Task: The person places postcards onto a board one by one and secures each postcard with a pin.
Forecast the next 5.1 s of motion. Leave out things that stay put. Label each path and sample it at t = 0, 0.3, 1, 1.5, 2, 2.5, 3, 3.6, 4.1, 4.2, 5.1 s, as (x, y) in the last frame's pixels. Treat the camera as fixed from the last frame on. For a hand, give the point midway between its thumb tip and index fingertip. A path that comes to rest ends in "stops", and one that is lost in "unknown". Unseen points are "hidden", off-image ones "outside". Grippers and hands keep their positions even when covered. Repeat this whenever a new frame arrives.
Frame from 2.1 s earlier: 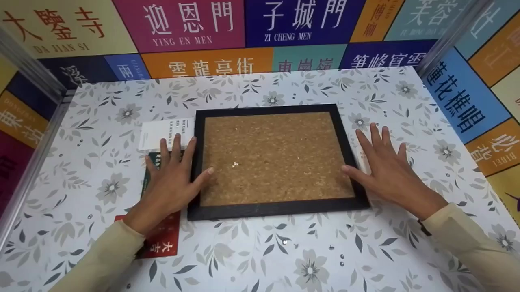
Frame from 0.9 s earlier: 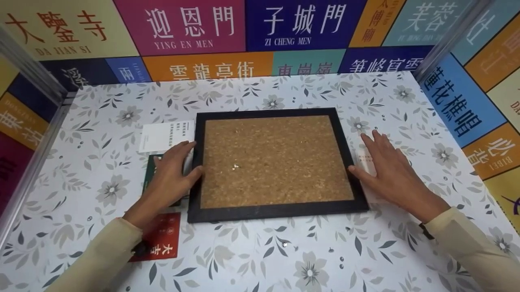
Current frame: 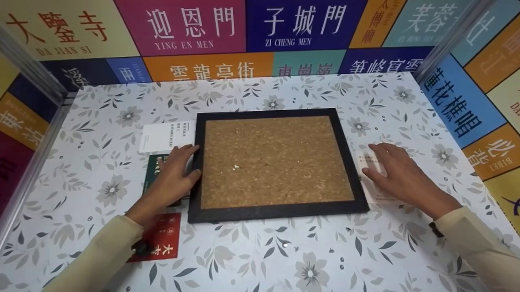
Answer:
cream postcard with gold characters: (379, 177) (379, 177) (379, 177) (379, 176) (379, 178) (381, 177) (382, 177) (387, 166) (380, 161) (378, 162) (354, 157)
right hand: (371, 154) (376, 155) (386, 157) (388, 159) (391, 160) (397, 153) (399, 156) (406, 146) (401, 143) (399, 142) (378, 138)

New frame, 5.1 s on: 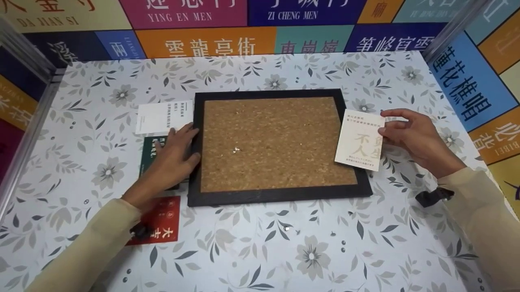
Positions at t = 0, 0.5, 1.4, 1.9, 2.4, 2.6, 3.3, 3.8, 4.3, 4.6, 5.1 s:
cream postcard with gold characters: (360, 140) (347, 135) (313, 132) (297, 137) (294, 137) (292, 136) (281, 136) (275, 134) (268, 132) (266, 129) (260, 129)
right hand: (384, 120) (372, 114) (335, 108) (319, 113) (316, 114) (314, 113) (302, 112) (294, 110) (289, 107) (287, 106) (282, 105)

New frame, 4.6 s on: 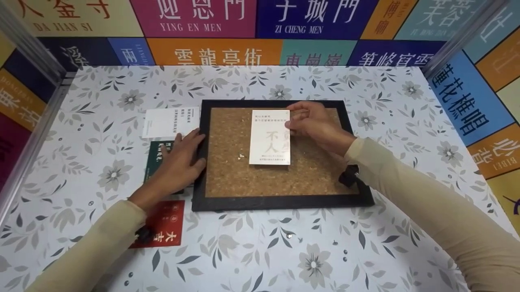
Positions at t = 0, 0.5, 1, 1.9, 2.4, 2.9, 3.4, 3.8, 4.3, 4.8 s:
cream postcard with gold characters: (271, 137) (265, 137) (263, 136) (253, 135) (247, 133) (240, 133) (235, 133) (231, 132) stops
right hand: (292, 116) (287, 114) (285, 114) (274, 112) (267, 111) (261, 111) (256, 111) (252, 111) stops

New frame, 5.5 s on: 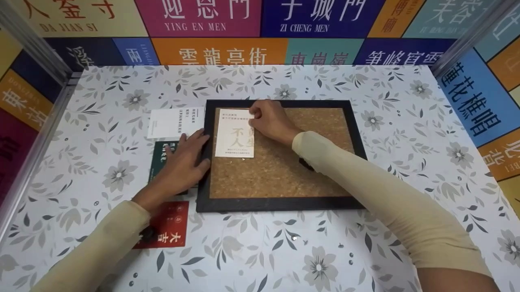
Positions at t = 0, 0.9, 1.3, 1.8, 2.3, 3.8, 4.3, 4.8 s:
right hand: (255, 113) (257, 114) (258, 115) (265, 117) (270, 124) (280, 154) (287, 176) (293, 189)

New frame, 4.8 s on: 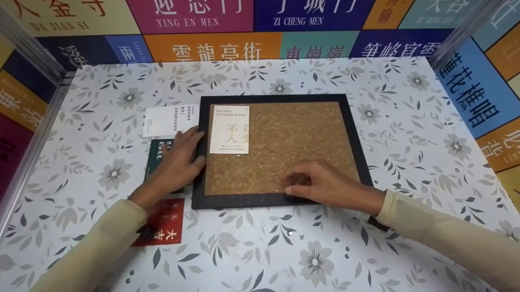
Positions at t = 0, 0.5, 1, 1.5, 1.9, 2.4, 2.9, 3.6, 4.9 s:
small metal pin: (301, 237) (301, 237) (301, 237) (301, 237) (301, 237) (301, 237) (301, 236) (300, 236) (289, 211)
right hand: (288, 184) (293, 193) (296, 204) (301, 221) (303, 226) (302, 232) (303, 234) (303, 235) (293, 210)

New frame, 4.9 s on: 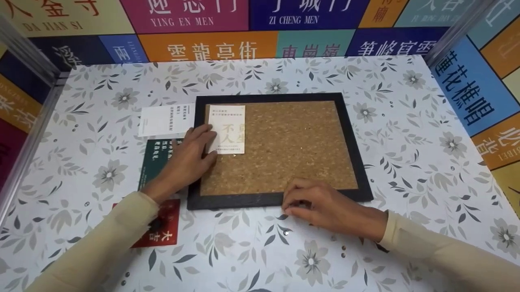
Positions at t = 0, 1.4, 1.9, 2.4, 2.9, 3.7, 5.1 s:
small metal pin: (284, 211) (273, 187) (270, 178) (267, 168) (266, 156) (265, 143) (258, 131)
right hand: (289, 209) (277, 185) (274, 174) (272, 164) (271, 153) (270, 139) (263, 128)

